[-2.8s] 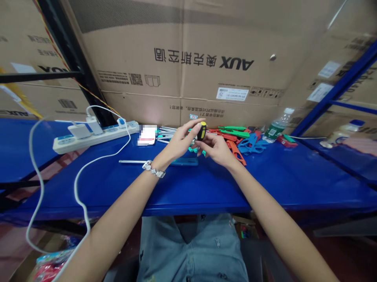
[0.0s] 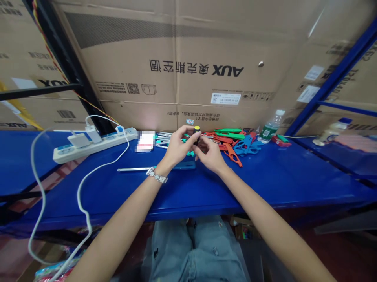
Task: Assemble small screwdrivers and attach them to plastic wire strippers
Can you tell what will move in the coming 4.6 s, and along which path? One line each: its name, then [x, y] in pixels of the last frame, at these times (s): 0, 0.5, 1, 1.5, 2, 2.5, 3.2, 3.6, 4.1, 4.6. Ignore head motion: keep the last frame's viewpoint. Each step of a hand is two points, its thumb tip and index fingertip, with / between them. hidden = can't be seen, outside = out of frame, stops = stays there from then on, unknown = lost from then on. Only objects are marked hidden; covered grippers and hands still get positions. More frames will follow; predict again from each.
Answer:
black and yellow screwdriver: [196, 138] [197, 139] [198, 137] [210, 139] [212, 163] [213, 167] [216, 173] hidden hidden hidden
blue plastic gun-shaped tool with metal tube: [180, 166] [180, 166] [180, 166] [180, 166] [180, 166] [191, 162] [198, 161] [200, 170] [200, 174] [202, 173]
small teal plastic collar: hidden hidden hidden hidden hidden hidden [199, 173] [203, 182] [203, 185] [204, 185]
left hand: [201, 133]/[198, 133] [205, 136]/[198, 136] [201, 136]/[196, 132] [193, 162]/[193, 162] [192, 162]/[191, 164] [194, 157]/[193, 159] [193, 129]/[191, 132] [190, 142]/[188, 148] stops
right hand: [188, 147]/[192, 145] [188, 147]/[195, 144] [190, 145]/[196, 146] [204, 140]/[207, 146] [209, 162]/[214, 166] [190, 165]/[192, 156] [195, 129]/[193, 134] [191, 137]/[193, 142] stops

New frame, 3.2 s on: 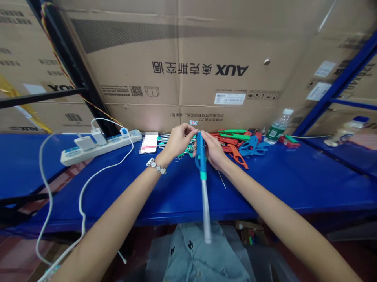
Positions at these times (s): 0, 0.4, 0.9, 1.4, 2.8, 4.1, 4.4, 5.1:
blue plastic gun-shaped tool with metal tube: [202, 164] [204, 173] [204, 176] [205, 175] [207, 174] [204, 178] stops
small teal plastic collar: [203, 175] [207, 185] [207, 188] [208, 188] [211, 184] [206, 188] stops
left hand: [197, 131]/[194, 134] [194, 143]/[191, 150] [194, 145]/[191, 151] [195, 146]/[192, 151] [195, 145]/[194, 150] [195, 144]/[190, 150] [193, 142]/[190, 149] [193, 145]/[191, 150]
right hand: [199, 131]/[196, 135] [194, 139]/[196, 144] [194, 143]/[196, 146] [195, 142]/[195, 145] [197, 141]/[195, 143] unknown

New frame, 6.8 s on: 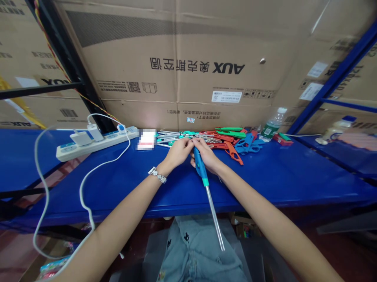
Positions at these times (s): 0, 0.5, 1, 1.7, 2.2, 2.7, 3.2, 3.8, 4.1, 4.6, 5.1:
blue plastic gun-shaped tool with metal tube: [203, 171] [203, 171] [202, 172] [205, 157] [196, 136] [198, 161] [203, 167] [204, 169] [202, 174] [205, 163] [202, 166]
small teal plastic collar: [206, 182] [207, 182] [205, 183] [202, 165] [187, 133] [189, 141] [190, 139] [184, 133] [149, 115] hidden hidden
left hand: [192, 142]/[190, 149] [192, 142]/[191, 146] [192, 141]/[191, 145] [189, 154]/[190, 144] [192, 132]/[192, 133] [186, 127]/[190, 134] [196, 132]/[194, 141] [187, 127]/[187, 133] [150, 109]/[153, 113] [184, 139]/[187, 136] [193, 129]/[193, 137]
right hand: [190, 137]/[192, 142] [190, 138]/[191, 142] [190, 136]/[190, 142] [209, 129]/[209, 136] [208, 131]/[209, 137] [186, 142]/[187, 151] [186, 141]/[189, 150] [188, 139]/[188, 150] [183, 146]/[186, 156] [196, 138]/[194, 144] [186, 143]/[184, 145]

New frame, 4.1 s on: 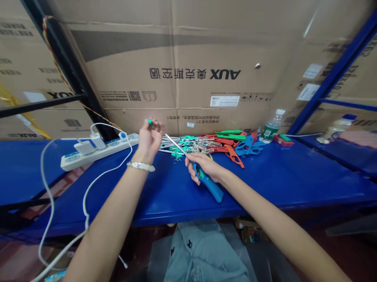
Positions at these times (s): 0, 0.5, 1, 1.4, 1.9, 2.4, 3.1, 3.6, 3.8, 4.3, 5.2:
blue plastic gun-shaped tool with metal tube: [204, 179] [206, 167] [203, 170] [201, 161] [194, 141] [191, 128] [192, 125] [194, 125] [197, 121] [196, 121] [204, 135]
left hand: [151, 116]/[154, 120] [185, 144]/[187, 140] [193, 134]/[193, 141] [190, 136]/[192, 140] [187, 130]/[185, 130] [188, 129]/[185, 130] [182, 138]/[181, 138] [187, 141]/[186, 141] [185, 142]/[186, 141] [185, 137]/[186, 138] [186, 137]/[187, 137]
right hand: [184, 151]/[187, 161] [197, 143]/[195, 148] [187, 148]/[185, 150] [186, 153]/[188, 154] [186, 134]/[184, 133] [190, 134]/[190, 134] [194, 130]/[185, 127] [193, 132]/[188, 129] [191, 127]/[190, 124] [190, 122]/[192, 125] [204, 143]/[204, 142]

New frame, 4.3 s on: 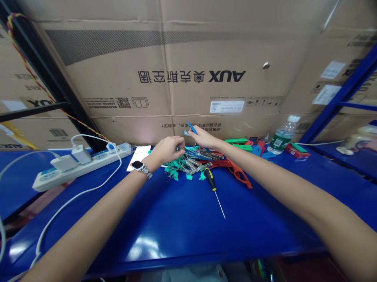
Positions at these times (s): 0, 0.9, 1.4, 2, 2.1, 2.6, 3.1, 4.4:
blue plastic gun-shaped tool with metal tube: [194, 130] [202, 147] [200, 146] [199, 149] [200, 147] [202, 149] [227, 140] [227, 131]
left hand: [181, 150]/[181, 151] [182, 150]/[183, 149] [181, 158]/[182, 159] [180, 161]/[180, 162] [182, 159]/[183, 158] [194, 157]/[194, 155] [182, 161]/[191, 153] [218, 135]/[219, 130]
right hand: [187, 132]/[189, 135] [203, 156]/[203, 155] [206, 151]/[204, 150] [206, 151]/[203, 149] [204, 147]/[200, 144] [206, 151]/[203, 148] [217, 148]/[219, 145] [233, 133]/[225, 131]

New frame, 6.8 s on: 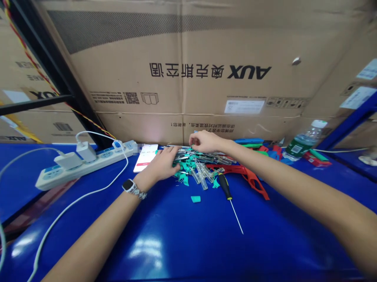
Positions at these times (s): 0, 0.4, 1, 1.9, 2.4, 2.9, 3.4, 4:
left hand: [179, 163]/[182, 150] [179, 153]/[184, 152] [178, 164]/[185, 151] [186, 146]/[189, 142] [187, 149]/[188, 148] [187, 169]/[187, 170] [183, 167]/[184, 168] [182, 156]/[185, 150]
right hand: [194, 148]/[191, 147] [205, 161]/[206, 159] [193, 173]/[202, 158] [212, 145]/[210, 141] [209, 155]/[207, 154] [211, 161]/[211, 158] [208, 154]/[213, 155] [207, 150]/[213, 156]

